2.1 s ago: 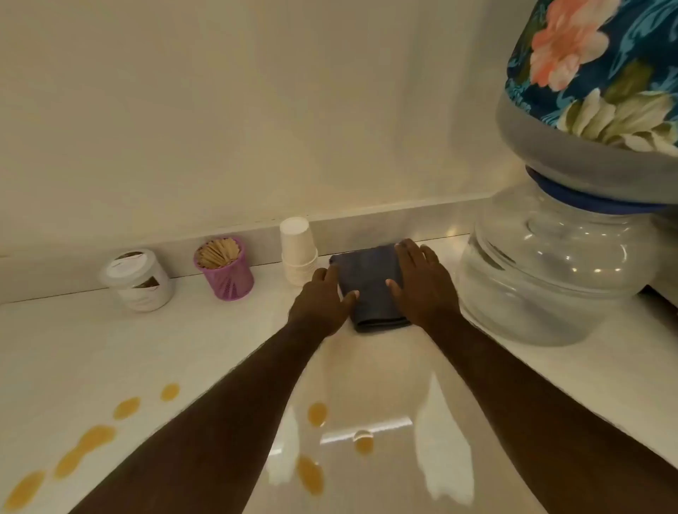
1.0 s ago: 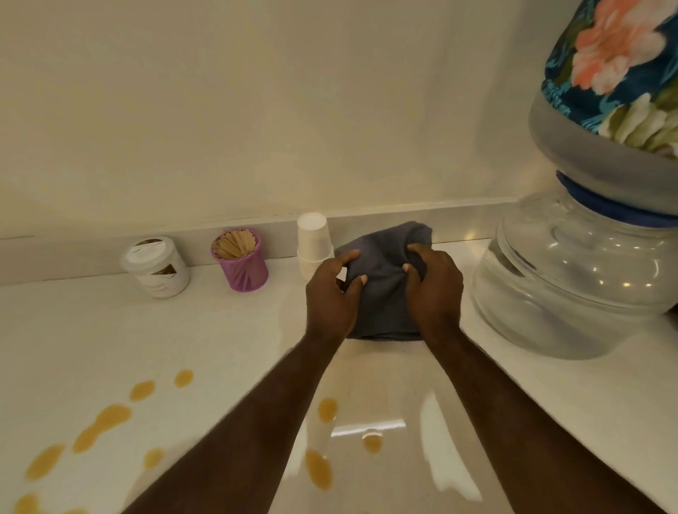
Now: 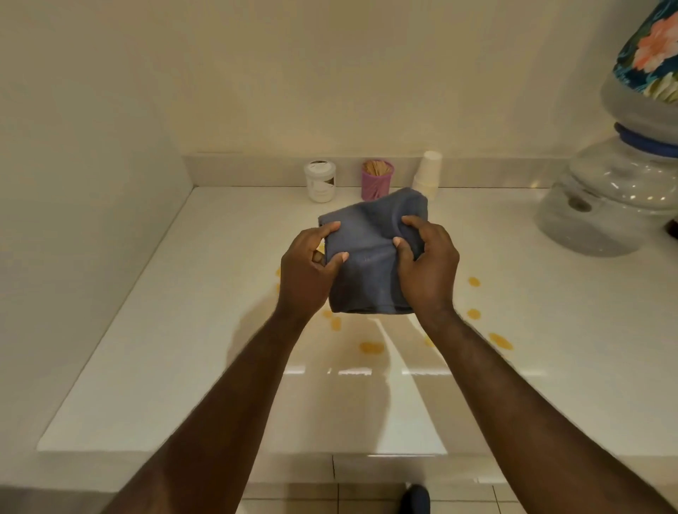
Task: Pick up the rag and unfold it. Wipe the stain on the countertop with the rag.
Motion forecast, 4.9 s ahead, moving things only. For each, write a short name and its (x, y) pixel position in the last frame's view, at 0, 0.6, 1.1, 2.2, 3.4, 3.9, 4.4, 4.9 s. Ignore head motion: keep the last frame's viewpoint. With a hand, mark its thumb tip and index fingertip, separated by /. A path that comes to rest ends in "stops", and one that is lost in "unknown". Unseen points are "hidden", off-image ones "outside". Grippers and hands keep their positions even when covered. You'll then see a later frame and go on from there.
dark gray cloth rag: (372, 253) (337, 292) (301, 320) (326, 322) (297, 292) (340, 293) (364, 276) (356, 301)
left hand: (343, 254)/(331, 230) (340, 297)/(346, 275) (222, 334)/(214, 313) stops
right hand: (399, 240)/(405, 222) (322, 299)/(336, 267) (302, 304)/(304, 291) (282, 329)/(292, 301) (257, 292)/(266, 267) (296, 291)/(310, 266) (321, 270)/(339, 253) (314, 296)/(335, 275)

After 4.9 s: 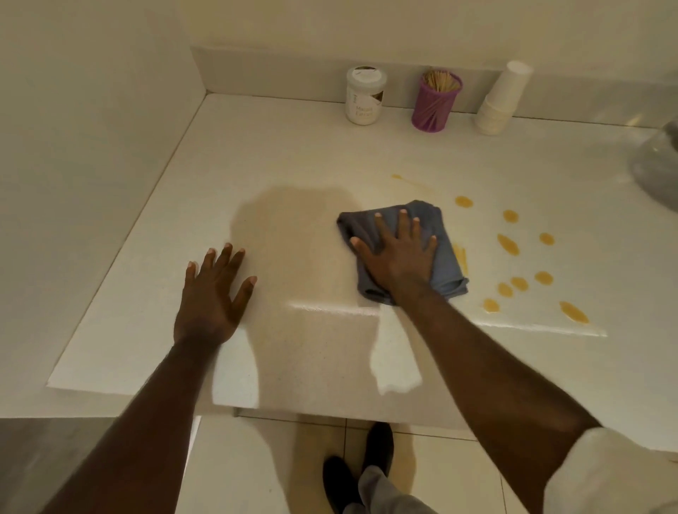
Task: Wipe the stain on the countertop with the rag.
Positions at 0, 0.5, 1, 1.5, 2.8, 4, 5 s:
dark gray cloth rag: (404, 251) (405, 295) (421, 307) (564, 321) (494, 209) (538, 197) (348, 217)
left hand: (250, 279)/(239, 251) (252, 280)/(239, 252) (333, 314)/(318, 277) (358, 320)/(344, 281) (292, 247)/(282, 222) (293, 247)/(281, 224) (301, 216)/(292, 200)
right hand: (355, 241)/(378, 217) (358, 292)/(383, 254) (370, 307)/(394, 269) (517, 299)/(558, 276) (462, 198)/(488, 180) (502, 177)/(532, 170) (341, 215)/(345, 182)

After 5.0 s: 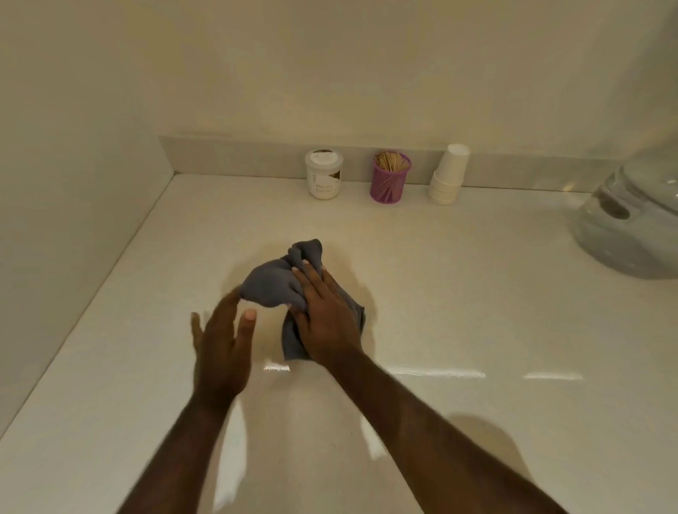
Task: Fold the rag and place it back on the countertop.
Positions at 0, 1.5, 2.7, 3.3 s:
dark gray cloth rag: (303, 300) (573, 255) (522, 213) (512, 215)
left hand: (247, 311)/(244, 288) (542, 203)/(537, 194) (504, 186)/(494, 186) (510, 223)/(495, 195)
right hand: (295, 299)/(299, 266) (611, 249)/(611, 233) (554, 184)/(552, 189) (518, 223)/(526, 190)

